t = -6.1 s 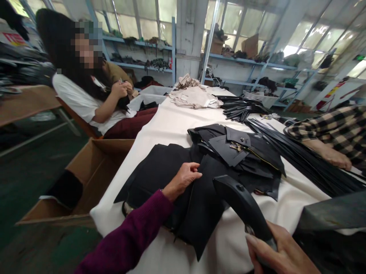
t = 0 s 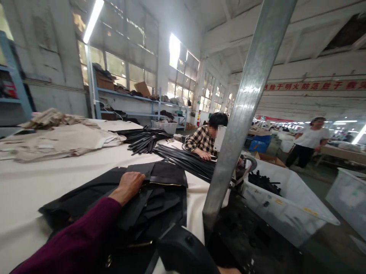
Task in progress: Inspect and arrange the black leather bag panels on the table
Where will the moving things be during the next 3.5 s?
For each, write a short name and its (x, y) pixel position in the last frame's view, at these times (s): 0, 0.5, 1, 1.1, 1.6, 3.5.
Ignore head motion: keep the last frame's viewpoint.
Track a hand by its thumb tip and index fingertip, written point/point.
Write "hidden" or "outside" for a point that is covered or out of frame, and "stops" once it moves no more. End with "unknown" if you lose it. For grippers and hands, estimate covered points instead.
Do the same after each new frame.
black leather panel with metal ring: (157, 175) (134, 222) (87, 267) (84, 266) (93, 260) outside
left hand: (138, 184)/(140, 184) outside/(63, 263) outside outside outside unknown

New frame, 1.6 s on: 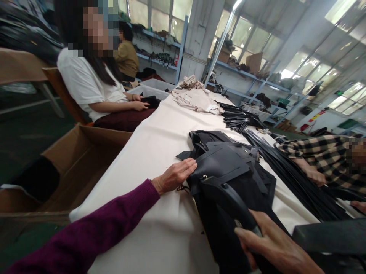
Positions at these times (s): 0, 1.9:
black handheld vacuum nozzle: (232, 204) (234, 232)
black leather panel with metal ring: (228, 179) (245, 212)
left hand: (190, 171)/(197, 167) (197, 189)/(192, 198)
right hand: (236, 225)/(242, 237) outside

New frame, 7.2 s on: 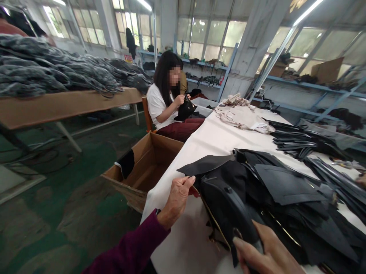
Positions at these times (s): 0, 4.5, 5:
black leather panel with gold zipper: (214, 190) (193, 181) (185, 181)
left hand: (195, 177)/(197, 190) (191, 154)/(191, 149) (201, 200)/(207, 192)

